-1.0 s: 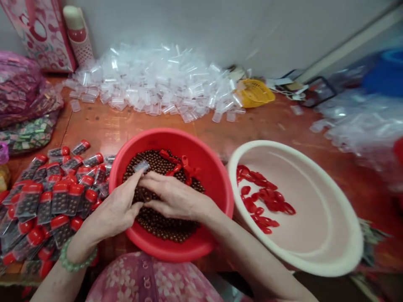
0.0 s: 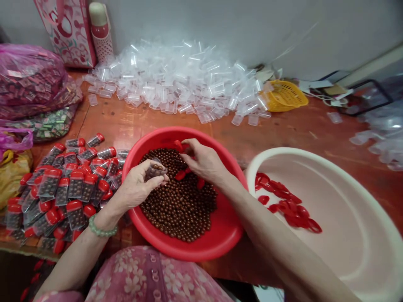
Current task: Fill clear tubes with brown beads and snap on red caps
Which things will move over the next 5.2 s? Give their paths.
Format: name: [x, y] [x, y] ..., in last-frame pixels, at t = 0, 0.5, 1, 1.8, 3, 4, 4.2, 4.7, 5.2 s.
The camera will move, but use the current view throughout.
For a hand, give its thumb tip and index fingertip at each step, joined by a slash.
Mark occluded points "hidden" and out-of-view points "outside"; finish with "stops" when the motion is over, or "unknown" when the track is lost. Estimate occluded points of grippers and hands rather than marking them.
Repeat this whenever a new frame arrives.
clear plastic tube: [155, 173] [158, 175] [158, 174] [156, 176] [159, 177] [161, 178] [161, 178] [160, 180] [157, 180]
red cap: [179, 146] [173, 166] [171, 171] [169, 180] [169, 165] [178, 173] [179, 162] [160, 170] [157, 168]
left hand: [167, 178]/[165, 172] [170, 181]/[169, 171] [167, 178]/[169, 171] [169, 182]/[166, 175] [169, 187]/[174, 177] [172, 187]/[172, 182] [171, 186]/[173, 179] [168, 186]/[176, 174] [169, 183]/[171, 178]
right hand: [182, 156]/[179, 148] [185, 167]/[181, 166] [173, 173]/[169, 174] [171, 183]/[160, 175] [172, 167]/[169, 162] [180, 174]/[176, 171] [178, 166]/[177, 160] [163, 171]/[163, 168] [153, 187]/[154, 162]

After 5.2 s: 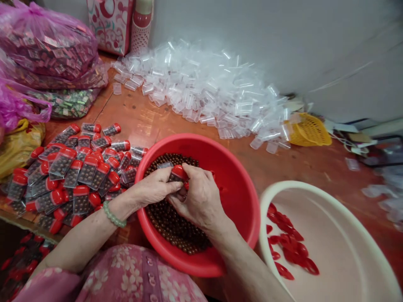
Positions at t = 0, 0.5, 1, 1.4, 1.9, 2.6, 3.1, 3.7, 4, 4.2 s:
clear plastic tube: [176, 183] [176, 188] [175, 187] [174, 187] [178, 197] hidden hidden hidden hidden hidden
red cap: [179, 171] [182, 175] [179, 175] [176, 174] [178, 183] hidden hidden hidden hidden hidden
clear plastic tube: [165, 166] [165, 166] [165, 166] [165, 166] [165, 166] [165, 166] [162, 169] [164, 178] [176, 177] [176, 174]
left hand: [190, 189]/[192, 185] [185, 166]/[196, 178] [161, 147]/[178, 162] [171, 154]/[190, 175] [169, 169]/[172, 184] [91, 146]/[86, 138] [162, 169]/[168, 165] [163, 166]/[169, 164] stops

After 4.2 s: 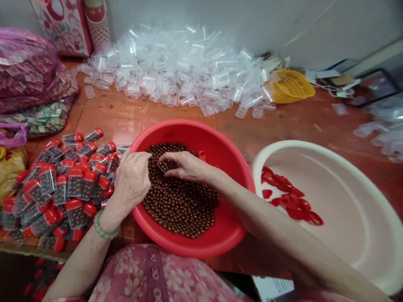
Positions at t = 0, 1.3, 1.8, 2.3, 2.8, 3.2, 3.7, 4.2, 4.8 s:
clear plastic tube: [166, 166] [170, 174] [169, 175] [168, 173] [163, 169] [156, 167] [157, 165] [159, 165] [155, 167]
red cap: hidden hidden hidden [183, 172] [185, 158] [172, 178] [168, 164] [176, 160] [186, 155]
left hand: [146, 162]/[153, 158] [175, 181]/[180, 168] [177, 182]/[177, 173] [176, 180]/[178, 169] [175, 181]/[174, 164] [173, 176]/[167, 168] [173, 179]/[168, 163] [153, 155]/[170, 162] [169, 174]/[171, 163]
right hand: [165, 174]/[159, 166] [173, 186]/[174, 191] [189, 184]/[180, 183] [193, 173]/[184, 174] [185, 163]/[181, 159] [176, 176]/[172, 172] [170, 153]/[162, 155] [167, 159]/[164, 161] [177, 155]/[176, 150]

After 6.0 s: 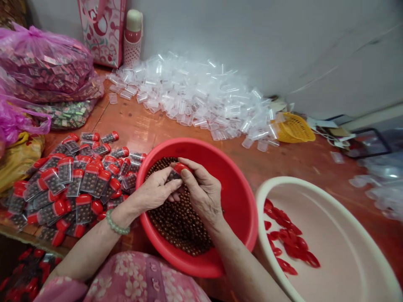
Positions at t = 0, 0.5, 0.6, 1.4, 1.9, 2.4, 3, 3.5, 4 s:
clear plastic tube: [174, 178] [175, 181] [176, 182] [184, 174] [180, 179] [182, 183] [194, 201] hidden hidden
red cap: [180, 168] [179, 169] [180, 171] [191, 162] [185, 166] [188, 169] [197, 188] hidden hidden
left hand: [189, 180]/[185, 182] [189, 181]/[183, 183] [190, 183]/[186, 185] [162, 152]/[176, 165] [170, 155]/[185, 173] [183, 150]/[201, 174] [187, 172]/[196, 196] [84, 153]/[81, 150] [196, 198]/[189, 187]
right hand: [182, 172]/[176, 161] [165, 187]/[176, 160] [167, 187]/[176, 161] [172, 177]/[189, 151] [168, 184]/[185, 156] [167, 191]/[183, 161] [174, 200]/[185, 174] [205, 181]/[203, 166] [315, 206]/[303, 198]

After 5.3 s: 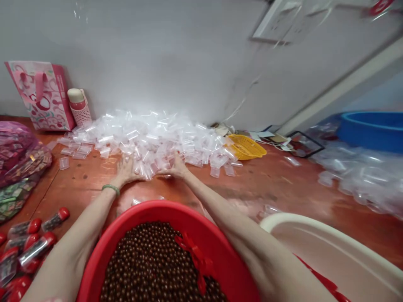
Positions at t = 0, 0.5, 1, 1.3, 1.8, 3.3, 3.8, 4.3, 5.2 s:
bunch of empty clear tubes: [150, 165] [153, 168] [171, 176] [165, 240] [159, 250] stops

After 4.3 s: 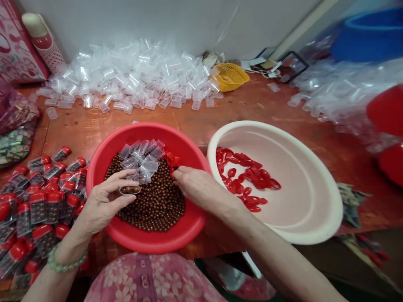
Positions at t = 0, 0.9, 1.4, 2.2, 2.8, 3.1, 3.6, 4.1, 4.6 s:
clear plastic tube: [129, 191] [125, 201] [120, 198] [128, 203] [124, 198] [124, 203] [125, 200] [136, 202] [129, 198]
red cap: hidden [167, 162] [141, 195] [134, 207] [147, 192] [129, 190] [132, 185] [136, 193] [130, 190]
left hand: [136, 196]/[139, 187] [136, 205]/[139, 194] [134, 206]/[133, 199] [143, 212]/[135, 196] [136, 207]/[137, 191] [136, 213]/[143, 198] [136, 208]/[142, 194] [143, 207]/[147, 204] [139, 203]/[144, 195]
right hand: [176, 181]/[175, 184] [176, 168]/[169, 164] [153, 214]/[151, 197] [137, 209]/[127, 196] [149, 197]/[137, 183] [132, 193]/[126, 187] [136, 189]/[130, 183] [140, 193]/[134, 198] [138, 189]/[130, 185]

